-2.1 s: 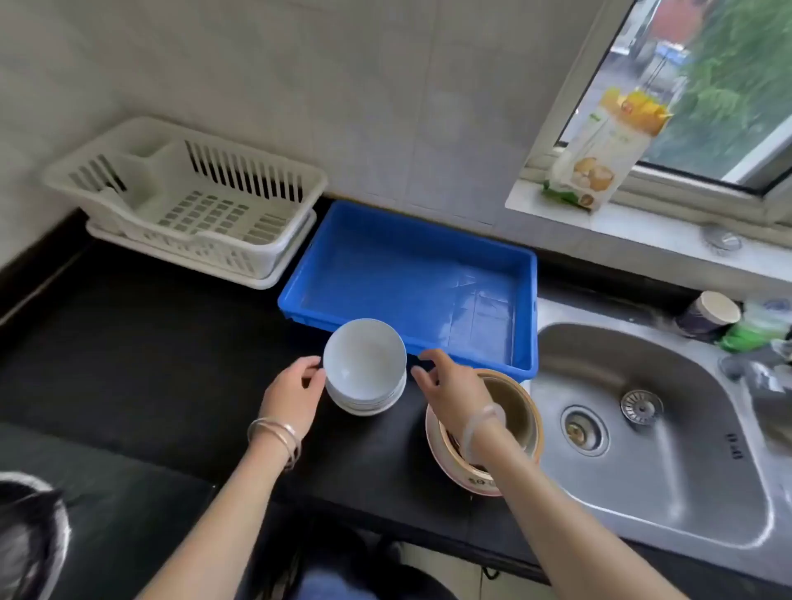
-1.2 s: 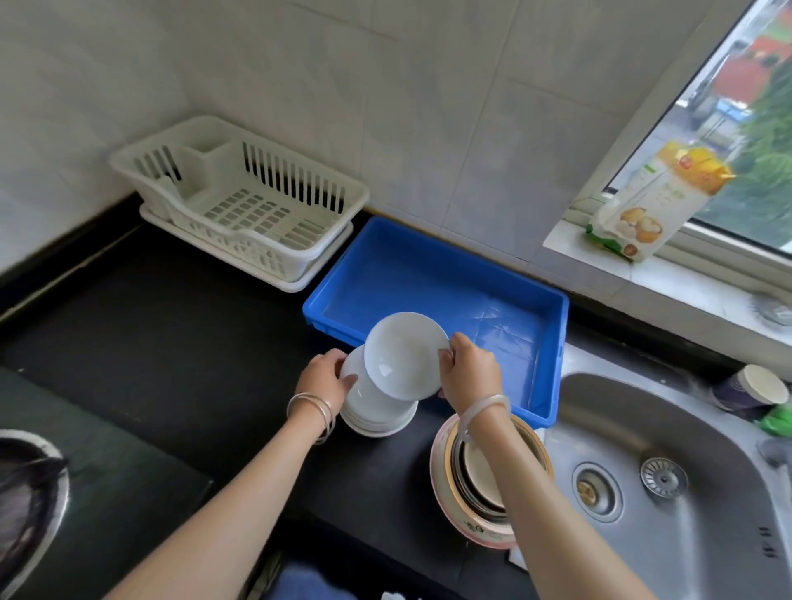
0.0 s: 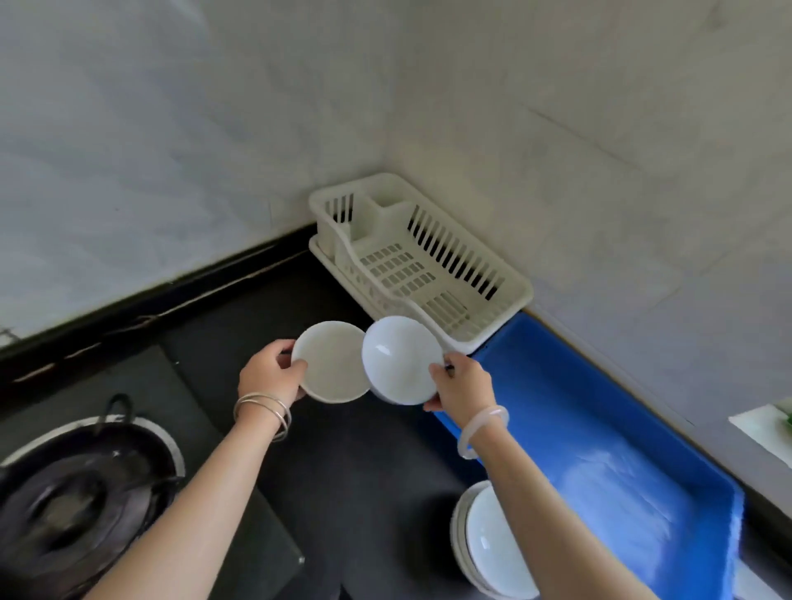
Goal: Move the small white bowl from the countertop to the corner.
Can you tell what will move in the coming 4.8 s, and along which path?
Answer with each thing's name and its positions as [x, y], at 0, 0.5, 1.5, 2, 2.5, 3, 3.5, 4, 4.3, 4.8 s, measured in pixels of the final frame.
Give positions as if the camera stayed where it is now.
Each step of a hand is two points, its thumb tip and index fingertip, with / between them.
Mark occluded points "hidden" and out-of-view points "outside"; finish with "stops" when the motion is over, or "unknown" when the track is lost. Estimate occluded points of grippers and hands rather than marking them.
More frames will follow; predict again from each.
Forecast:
small white bowl: [402, 360] [315, 295] [298, 286] [288, 270] [282, 266] stops
small white bowl: [332, 361] [239, 312] [231, 303] [225, 293] stops
small white bowl: [502, 542] [502, 542] [502, 542] [502, 542] [502, 542] [502, 542] [502, 542] [508, 532] [547, 530] [568, 525]
small white bowl: hidden hidden hidden hidden hidden hidden hidden [470, 549] [494, 539] [501, 514]
left hand: [299, 361]/[299, 341] [217, 330]/[206, 317] [217, 324]/[207, 317] [214, 312]/[204, 310] [215, 318]/[200, 310] [305, 370]/[310, 359] [472, 503]/[475, 492] [464, 518]/[467, 496] [475, 511]/[469, 495] [469, 483]/[472, 481]
right hand: [436, 363]/[430, 366] [337, 306]/[340, 301] [317, 298]/[326, 289] [304, 282]/[314, 275] [298, 278]/[307, 277] [385, 332]/[371, 336] [537, 519]/[534, 507] [559, 523]/[562, 526] [598, 532]/[597, 533] [616, 530]/[618, 535]

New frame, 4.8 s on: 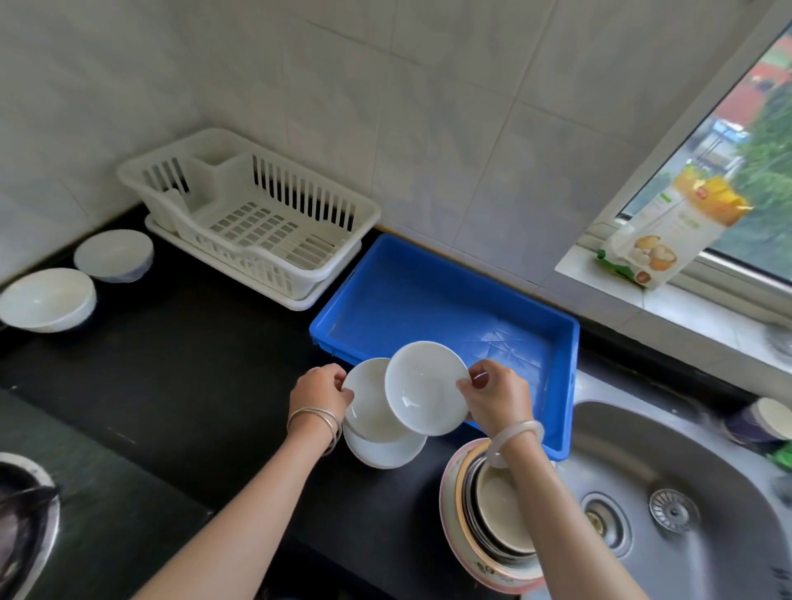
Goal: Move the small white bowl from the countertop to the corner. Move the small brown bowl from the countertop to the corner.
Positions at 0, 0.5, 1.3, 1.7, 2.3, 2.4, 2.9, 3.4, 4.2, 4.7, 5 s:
small white bowl: [427, 387] [327, 337] [202, 301] [193, 300] [177, 288] [175, 286] [171, 283] stops
small white bowl: [375, 401] [242, 356] [107, 345] [110, 343] [105, 335] stops
small white bowl: [385, 445] [385, 445] [385, 445] [385, 445] [385, 445] [385, 445] [385, 445] [385, 445] [385, 425] [406, 410] [410, 396]
left hand: [345, 387]/[347, 384] [199, 362]/[202, 348] [72, 371]/[68, 362] [83, 370]/[73, 362] [91, 362]/[81, 359] [91, 362]/[81, 360] [94, 364]/[87, 361] [177, 370]/[183, 362] [348, 423]/[345, 403] [349, 423]/[347, 410] [345, 437]/[344, 408]
right hand: [462, 376]/[464, 379] [360, 325]/[354, 325] [226, 299]/[229, 292] [217, 299]/[221, 291] [202, 292]/[204, 285] [200, 291]/[203, 285] [196, 290]/[208, 288] [264, 311]/[251, 316] [421, 408]/[427, 409] [446, 400]/[447, 403] [446, 393]/[444, 390]

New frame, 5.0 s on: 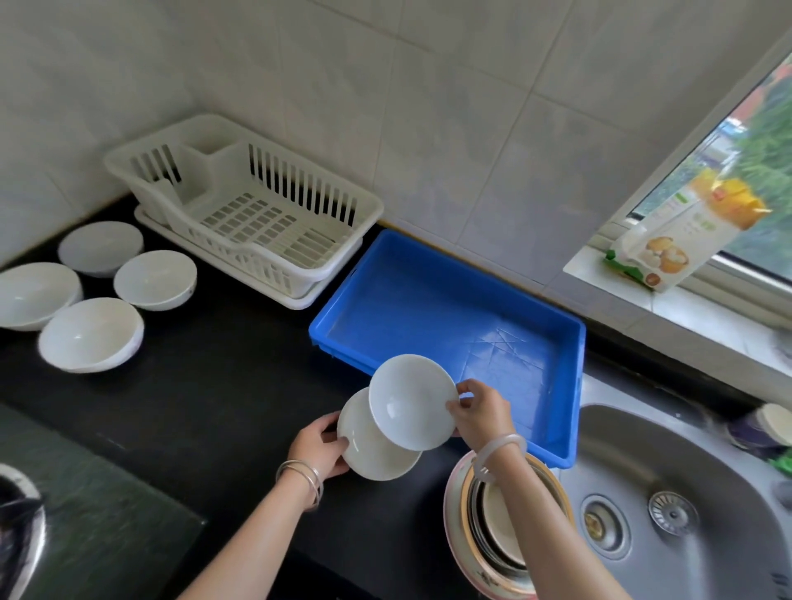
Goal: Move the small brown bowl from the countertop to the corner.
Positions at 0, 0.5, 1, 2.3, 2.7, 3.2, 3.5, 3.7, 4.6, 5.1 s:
small white bowl: [413, 402] [320, 355] [234, 320] [217, 309] stops
white bowl with blue motif: [374, 440] [239, 391] [161, 386] [159, 375] stops
small brown bowl: [511, 518] [511, 518] [511, 518] [511, 518] [511, 518] [511, 518] [511, 518] [522, 512] [559, 461] [415, 400]
small brown bowl: hidden hidden hidden hidden hidden hidden hidden hidden [506, 483] [349, 435]
left hand: [346, 444]/[344, 413] [204, 417]/[193, 393] [128, 420]/[114, 403] [134, 409]/[125, 405] [227, 429]/[227, 419] [479, 468]/[476, 455] [488, 489]/[492, 467] [490, 489]/[492, 467] [474, 455]/[472, 459] [309, 435]/[307, 440]
right hand: [452, 400]/[449, 397] [364, 354]/[363, 349] [277, 328]/[279, 319] [247, 327]/[259, 318] [313, 346]/[303, 351] [545, 465]/[537, 456] [557, 499]/[554, 495] [564, 492]/[564, 495] [594, 465]/[603, 472] [450, 402]/[459, 407]

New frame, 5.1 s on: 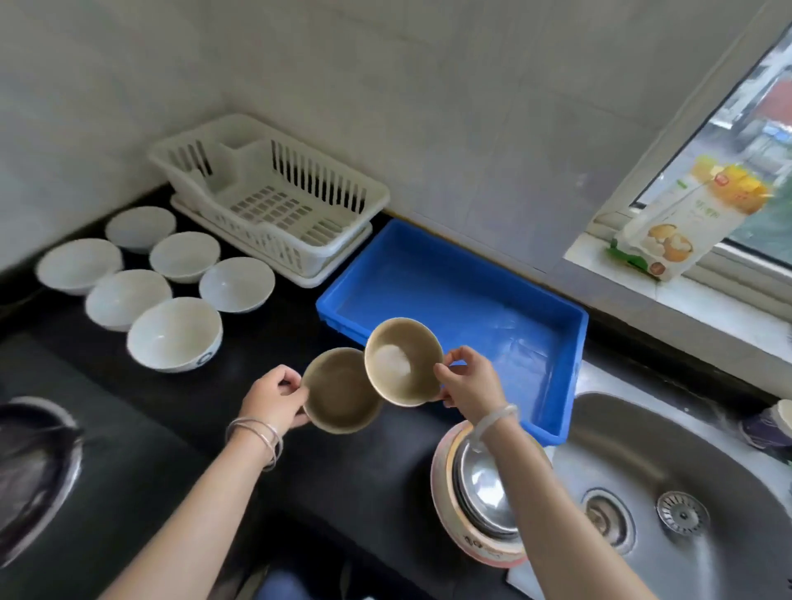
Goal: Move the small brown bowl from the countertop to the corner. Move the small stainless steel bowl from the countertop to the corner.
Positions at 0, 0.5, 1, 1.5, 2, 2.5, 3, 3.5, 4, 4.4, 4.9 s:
small brown bowl: [403, 361] [292, 336] [284, 331] [278, 327] stops
small brown bowl: [342, 390] [233, 389] [228, 381] stops
small stainless steel bowl: [494, 485] [494, 485] [494, 485] [494, 485] [494, 485] [494, 485] [501, 481] [535, 462] [556, 464] [562, 460] [486, 396]
small stainless steel bowl: hidden hidden hidden hidden hidden hidden hidden [486, 489] [489, 483] [492, 471] [403, 416]
left hand: [306, 389]/[303, 391] [200, 405]/[194, 404] [200, 401]/[194, 399] [199, 397]/[199, 393] [219, 420]/[215, 420] [419, 433]/[423, 424] [460, 467]/[456, 449] [470, 464]/[462, 435] [463, 442]/[467, 423] [471, 424]/[468, 438] [367, 393]/[372, 400]
right hand: [438, 367]/[445, 370] [323, 343]/[323, 336] [309, 342]/[312, 335] [301, 336]/[305, 332] [343, 350]/[334, 353] [510, 424]/[503, 425] [534, 464]/[536, 467] [571, 459]/[573, 463] [587, 468]/[594, 475] [592, 464]/[594, 467] [517, 402]/[513, 400]

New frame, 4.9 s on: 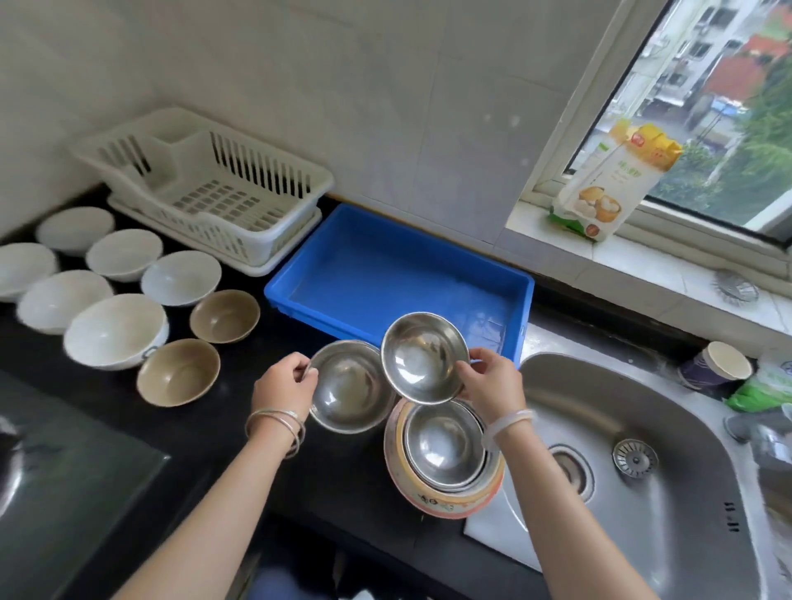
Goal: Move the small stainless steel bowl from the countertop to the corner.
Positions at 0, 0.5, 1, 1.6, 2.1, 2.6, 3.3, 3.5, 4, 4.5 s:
small stainless steel bowl: [424, 358] [298, 353] [283, 351] [276, 348] stops
small stainless steel bowl: [349, 386] [248, 420] [238, 416] stops
left hand: [311, 366]/[316, 373] [208, 417]/[210, 420] [200, 419]/[205, 422] [191, 420]/[200, 414] [193, 420]/[208, 411] [403, 414]/[400, 403] [410, 427]/[410, 412] stops
right hand: [459, 362]/[455, 361] [334, 360]/[329, 356] [314, 362]/[314, 357] [305, 357]/[308, 354] [345, 358]/[337, 355] [481, 431]/[494, 413] [491, 433]/[492, 418] [493, 431]/[498, 429] [495, 422]/[501, 430] [486, 437]/[498, 433]

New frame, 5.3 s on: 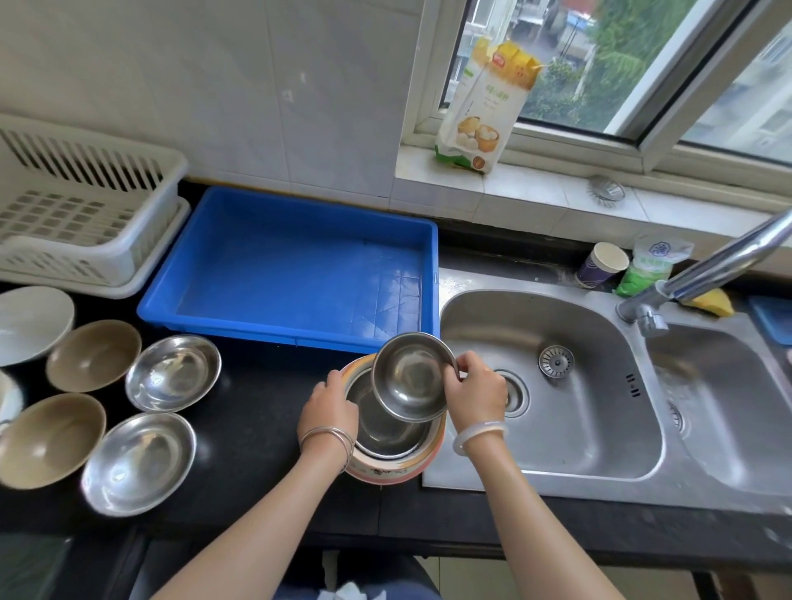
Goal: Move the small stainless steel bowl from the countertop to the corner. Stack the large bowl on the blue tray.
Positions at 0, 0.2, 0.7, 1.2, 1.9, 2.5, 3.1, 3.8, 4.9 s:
small stainless steel bowl: [413, 376] [420, 375] [398, 337] [274, 362] [266, 377] [257, 375] stops
stainless steel bowl: [387, 421] [386, 417] [338, 383] [258, 461] [256, 472] [255, 465] [241, 465] stops
large orange-rimmed bowl: [390, 416] [390, 416] [390, 416] [390, 416] [390, 416] [390, 416] [381, 412] [360, 411] [487, 463]
left hand: [344, 396]/[341, 380] [344, 382]/[344, 373] [291, 360]/[298, 359] [202, 445]/[211, 440] [204, 443]/[215, 434] [196, 445]/[221, 414] [319, 396]/[319, 387] [311, 378]/[315, 385] [447, 425]/[445, 421]
right hand: [451, 366]/[451, 373] [456, 365]/[456, 375] [431, 329]/[428, 327] [319, 348]/[308, 348] [312, 364]/[304, 370] [290, 367]/[289, 373] [411, 370]/[411, 369] [414, 391]/[412, 404] [538, 460]/[533, 472]

